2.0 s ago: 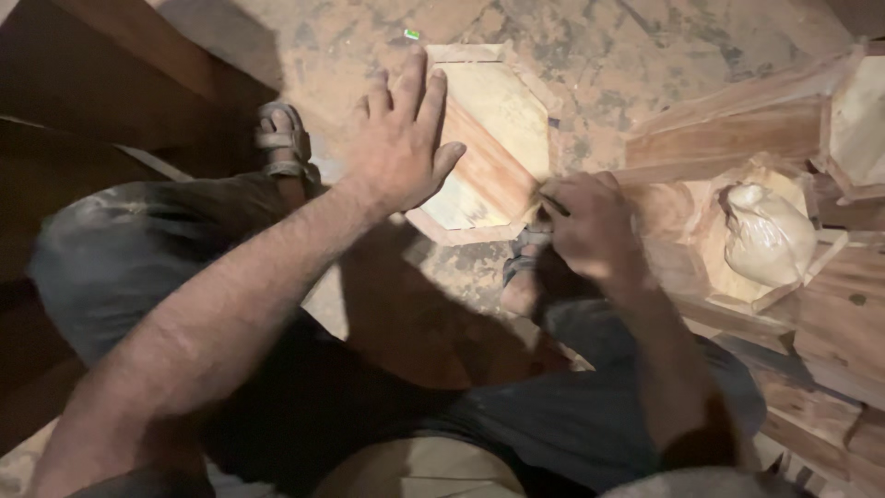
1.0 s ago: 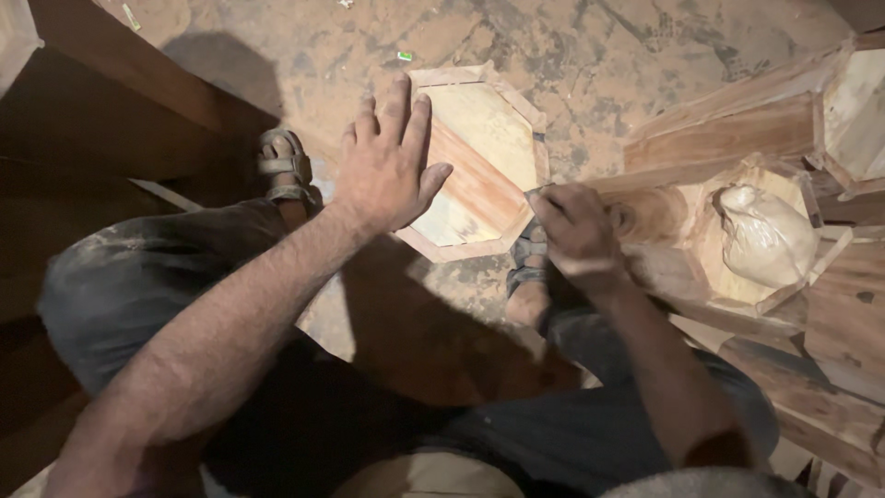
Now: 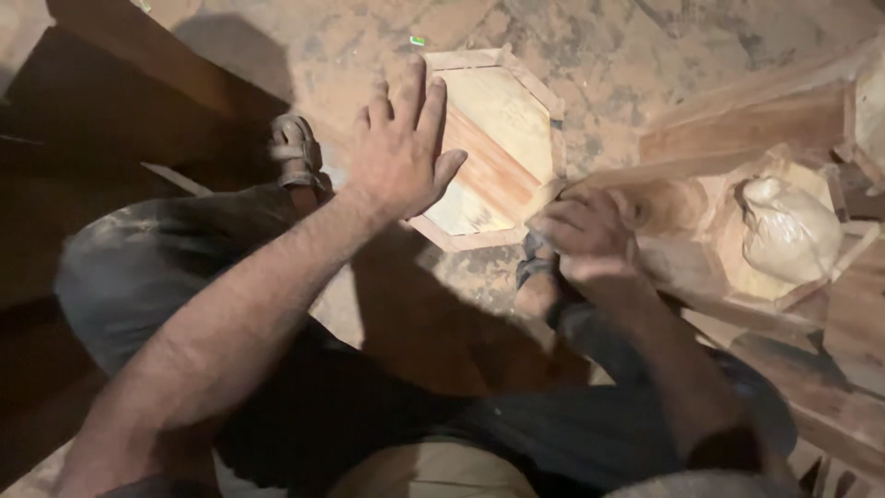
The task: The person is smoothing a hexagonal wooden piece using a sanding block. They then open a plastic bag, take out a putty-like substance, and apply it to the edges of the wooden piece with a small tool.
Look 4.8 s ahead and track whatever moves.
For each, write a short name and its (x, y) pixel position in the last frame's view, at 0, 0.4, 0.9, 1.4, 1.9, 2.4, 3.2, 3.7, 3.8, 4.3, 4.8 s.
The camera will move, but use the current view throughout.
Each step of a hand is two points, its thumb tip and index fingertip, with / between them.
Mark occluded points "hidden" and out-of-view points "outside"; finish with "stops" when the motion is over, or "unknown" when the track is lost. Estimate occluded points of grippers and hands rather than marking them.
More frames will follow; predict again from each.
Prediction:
octagonal wooden column with a reddish stripe on top: (477, 149) (481, 148) (489, 143) (500, 140) (492, 143) (492, 140) (483, 143) stops
small dark putty scraper: (539, 225) (530, 230) (506, 242) (509, 254) (583, 181) (544, 215) (552, 201) (585, 183) (588, 183) (559, 200) (588, 180)
left hand: (456, 159)/(431, 82) (464, 158)/(438, 81) (476, 153)/(447, 74) (486, 153)/(462, 72) (479, 154)/(454, 74) (479, 149)/(453, 71) stops
right hand: (548, 246)/(528, 223) (537, 250)/(522, 225) (521, 264)/(505, 230) (521, 280)/(507, 247) (582, 182)/(578, 169) (562, 219)/(536, 216) (563, 214)/(548, 195) (587, 183)/(589, 172) (587, 185)/(591, 175) (561, 201)/(558, 185) (582, 183)/(592, 160)

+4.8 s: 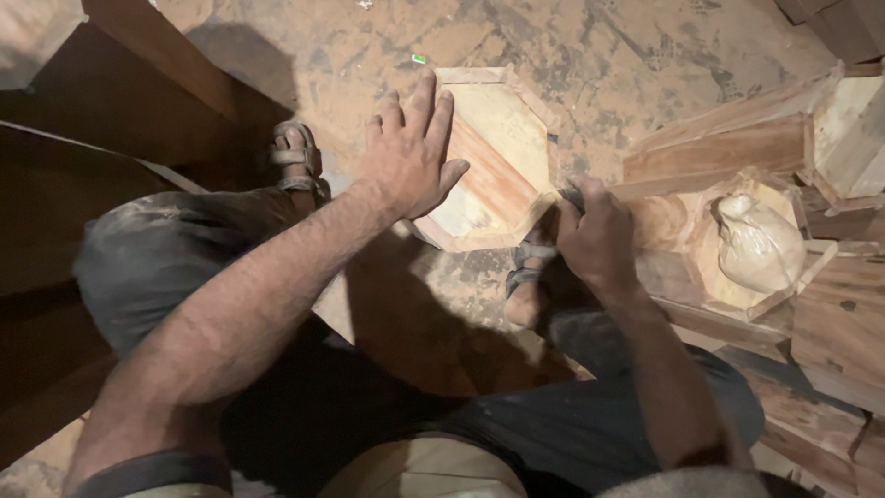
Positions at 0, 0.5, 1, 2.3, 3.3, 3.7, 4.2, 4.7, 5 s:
octagonal wooden column with a reddish stripe on top: (474, 158) (479, 156) (478, 159) (478, 156) (456, 171) (472, 167) (473, 163) stops
small dark putty scraper: (570, 198) (538, 217) (572, 178) (545, 218) (558, 188) (536, 211) (505, 248) (501, 249) (529, 243)
left hand: (462, 167)/(441, 93) (465, 165)/(443, 93) (462, 168)/(441, 95) (452, 190)/(446, 96) (414, 167)/(366, 109) (420, 117)/(386, 86) (420, 111)/(400, 100) (420, 106)/(403, 99) (423, 103)/(407, 96)
right hand: (564, 200)/(573, 180) (536, 221)/(536, 202) (571, 179)/(577, 155) (537, 221)/(539, 201) (549, 188)/(548, 179) (530, 216)/(528, 205) (516, 262)/(501, 248) (501, 268)/(503, 250) (543, 240)/(528, 230)

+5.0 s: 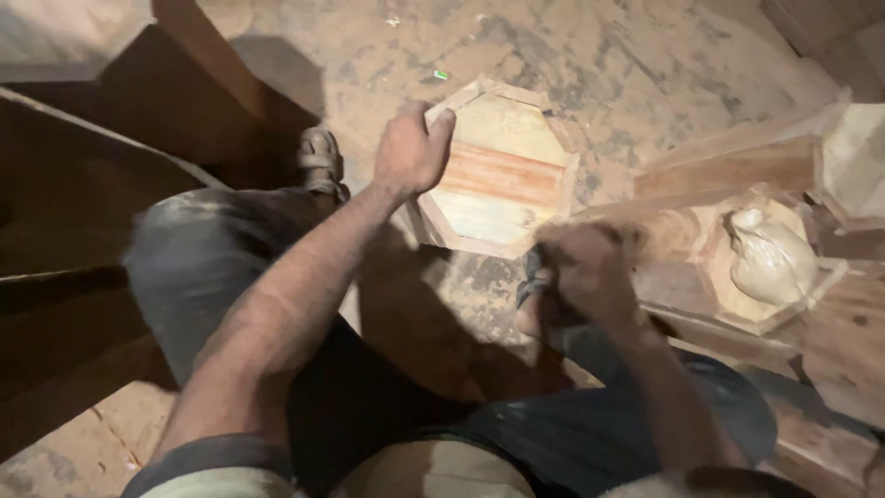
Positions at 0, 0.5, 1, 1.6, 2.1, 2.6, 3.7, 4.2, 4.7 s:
small dark putty scraper: (545, 250) (542, 249) (539, 234) (535, 254) (527, 257) (547, 254) (562, 237) (493, 254) (487, 252)
right hand: (559, 247)/(545, 238) (545, 251)/(535, 238) (554, 264)/(536, 238) (545, 258)/(530, 242) (543, 268)/(524, 250) (560, 246)/(551, 239) (554, 242)/(554, 228) (499, 287)/(483, 256) (508, 269)/(483, 245)

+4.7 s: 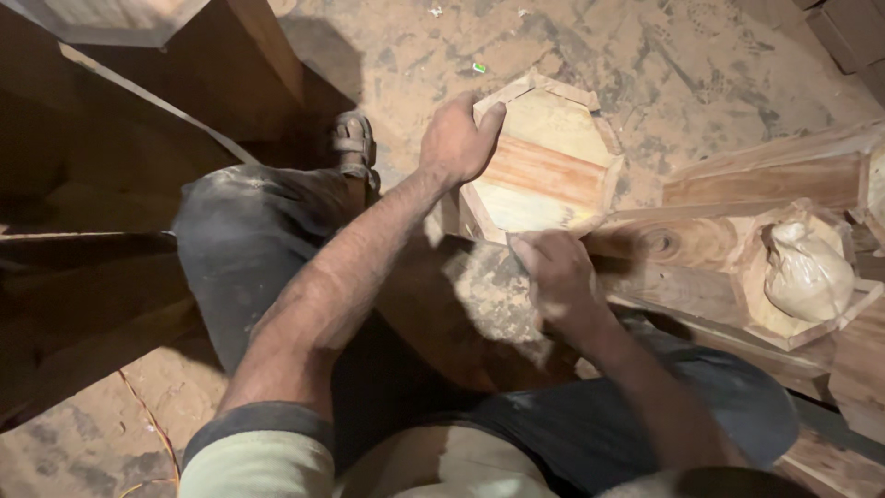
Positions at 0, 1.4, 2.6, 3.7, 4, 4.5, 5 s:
octagonal wooden column with a reddish stripe on top: (539, 162) (539, 163) (537, 164) (528, 170) stops
small dark putty scraper: (517, 248) (507, 248) (514, 222) (518, 230) (523, 249) (559, 260) (557, 255)
left hand: (499, 108)/(477, 99) (498, 112)/(477, 100) (491, 115)/(470, 106) (484, 113)/(468, 107) (482, 115)/(461, 109) (489, 114)/(469, 106) (487, 114)/(468, 106)
right hand: (536, 266)/(514, 240) (518, 265)/(504, 243) (530, 225)/(511, 216) (527, 217)/(493, 222) (542, 260)/(518, 247) (545, 272)/(548, 256) (556, 254)/(540, 240)

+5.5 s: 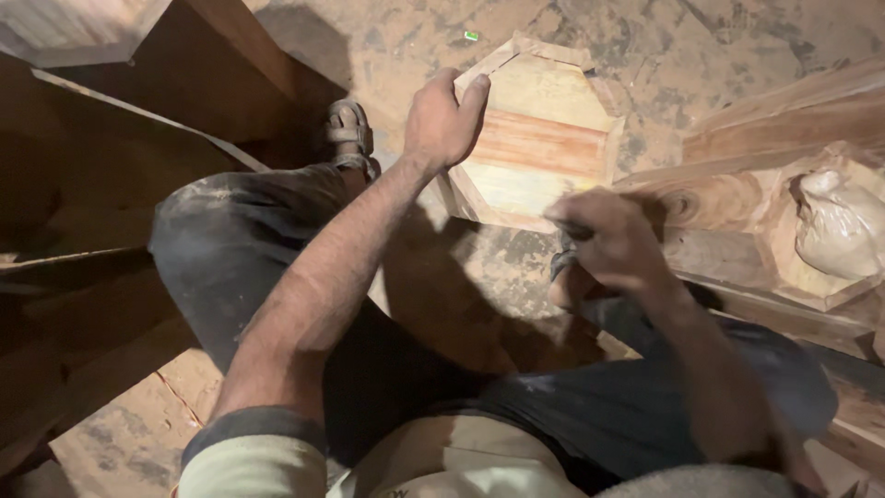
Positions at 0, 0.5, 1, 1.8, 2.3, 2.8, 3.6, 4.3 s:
octagonal wooden column with a reddish stripe on top: (531, 137) (528, 135) (529, 132) (542, 146) (549, 151) (541, 154) (531, 134) (533, 133)
small dark putty scraper: (570, 227) (639, 197) (620, 198) (631, 164) (662, 219) (630, 215) (633, 180) (597, 213)
left hand: (482, 81)/(462, 80) (484, 76)/(464, 71) (481, 73)/(461, 71) (478, 167)/(461, 158) (498, 118)/(475, 73) (490, 121)/(486, 72) (511, 113)/(466, 62) (511, 111)/(463, 65)
right hand: (578, 228)/(549, 210) (627, 196)/(617, 190) (612, 214)/(614, 200) (641, 159)/(633, 133) (673, 220)/(666, 196) (640, 225)/(635, 206) (623, 188)/(619, 178) (623, 210)/(595, 199)

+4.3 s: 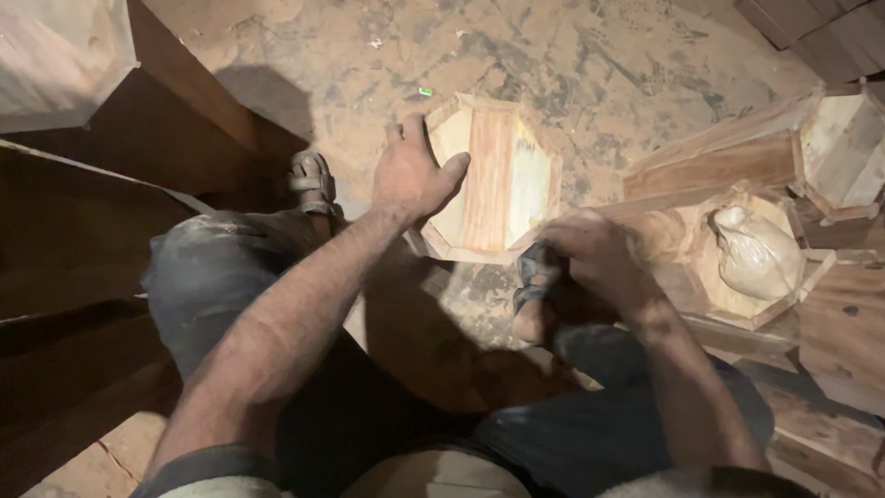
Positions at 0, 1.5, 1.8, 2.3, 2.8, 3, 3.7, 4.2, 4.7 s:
small dark putty scraper: (546, 250) (529, 261) (529, 264) (550, 249) (591, 233) (593, 230) (550, 187) (524, 233) (542, 220)
left hand: (463, 161)/(417, 121) (465, 156)/(418, 118) (466, 155)/(417, 116) (468, 160)/(423, 122) (494, 172)/(490, 149) (502, 195)/(503, 188) (456, 148)/(427, 105) (455, 147)/(430, 104) (449, 148)/(424, 109)
right hand: (569, 247)/(544, 238) (539, 271)/(523, 253) (539, 272)/(526, 249) (576, 242)/(558, 230) (575, 242)/(569, 250) (579, 241)/(573, 244) (547, 189)/(546, 184) (519, 233)/(517, 219) (545, 236)/(534, 218)

